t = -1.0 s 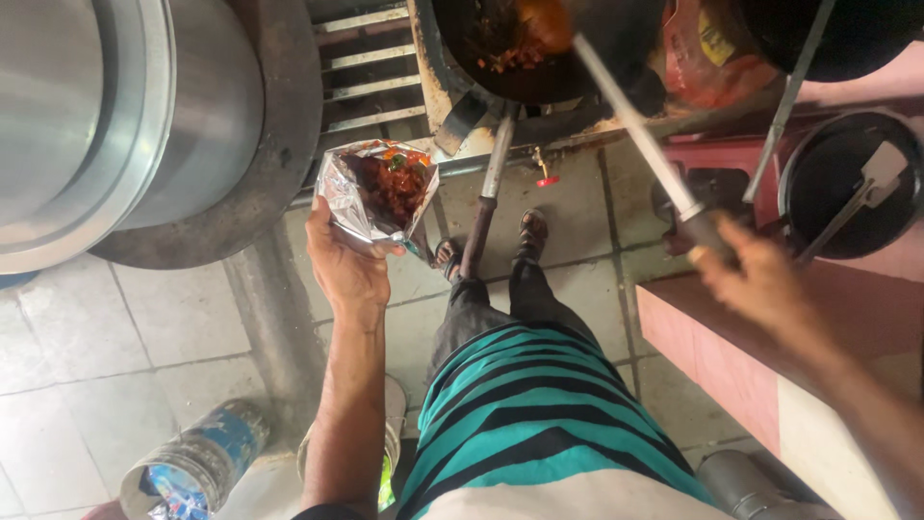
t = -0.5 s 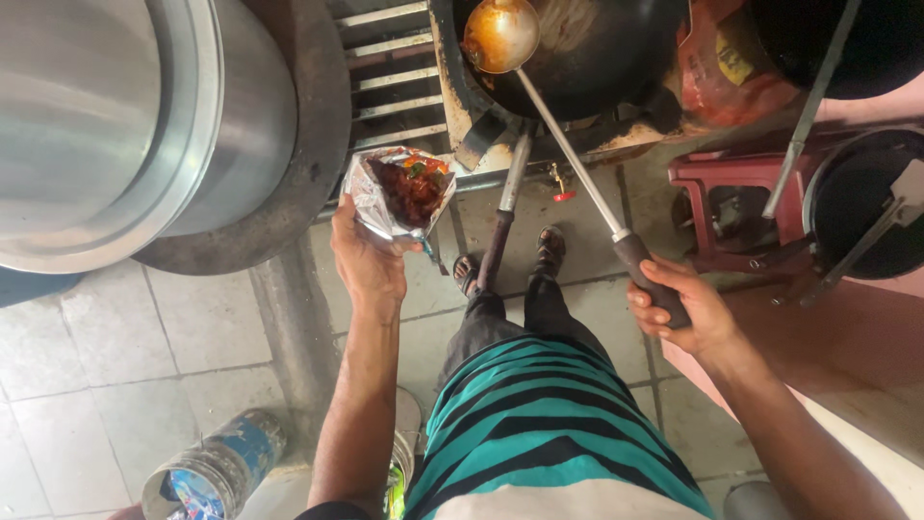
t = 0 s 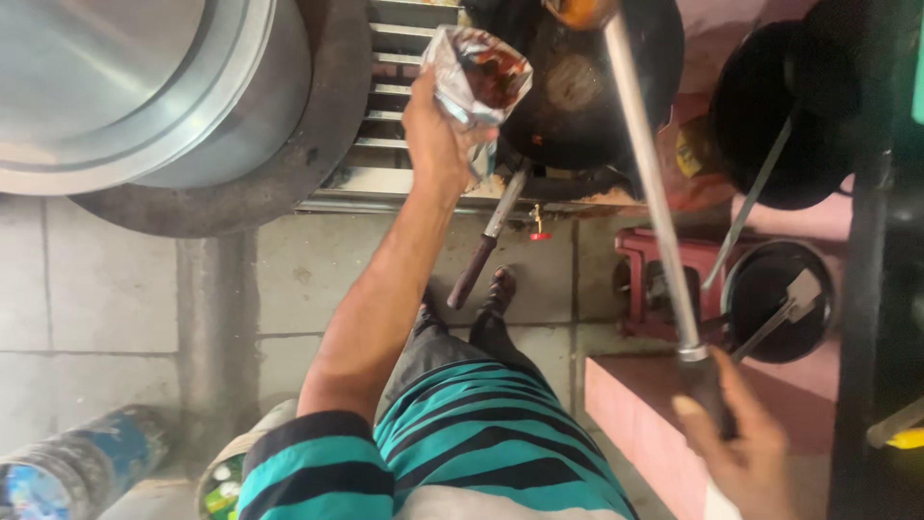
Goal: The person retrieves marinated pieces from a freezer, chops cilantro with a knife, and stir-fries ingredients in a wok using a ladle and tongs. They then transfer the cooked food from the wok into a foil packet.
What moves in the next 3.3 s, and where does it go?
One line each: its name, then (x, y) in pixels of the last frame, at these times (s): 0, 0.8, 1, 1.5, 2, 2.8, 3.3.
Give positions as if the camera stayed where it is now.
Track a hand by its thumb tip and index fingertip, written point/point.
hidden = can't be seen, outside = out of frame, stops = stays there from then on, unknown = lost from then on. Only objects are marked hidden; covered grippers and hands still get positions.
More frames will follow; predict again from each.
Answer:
foil packet of red stir-fry: (478, 79) (457, 90) (422, 131) (404, 167) (403, 184) (414, 213) (411, 217)
long steel ladle with black grip: (648, 181) (627, 186) (608, 197) (639, 166) (607, 190) (567, 223) (631, 184)
left hand: (423, 75)/(457, 68) (401, 86)/(438, 79) (372, 122)/(406, 111) (348, 162)/(382, 145) (348, 179)/(377, 163) (362, 206)/(391, 192) (357, 210)/(386, 192)
right hand: (675, 402)/(700, 347) (649, 353)/(674, 315) (636, 340)/(660, 306) (674, 281)/(696, 246) (680, 304)/(693, 263) (623, 350)/(604, 339) (649, 307)/(665, 274)

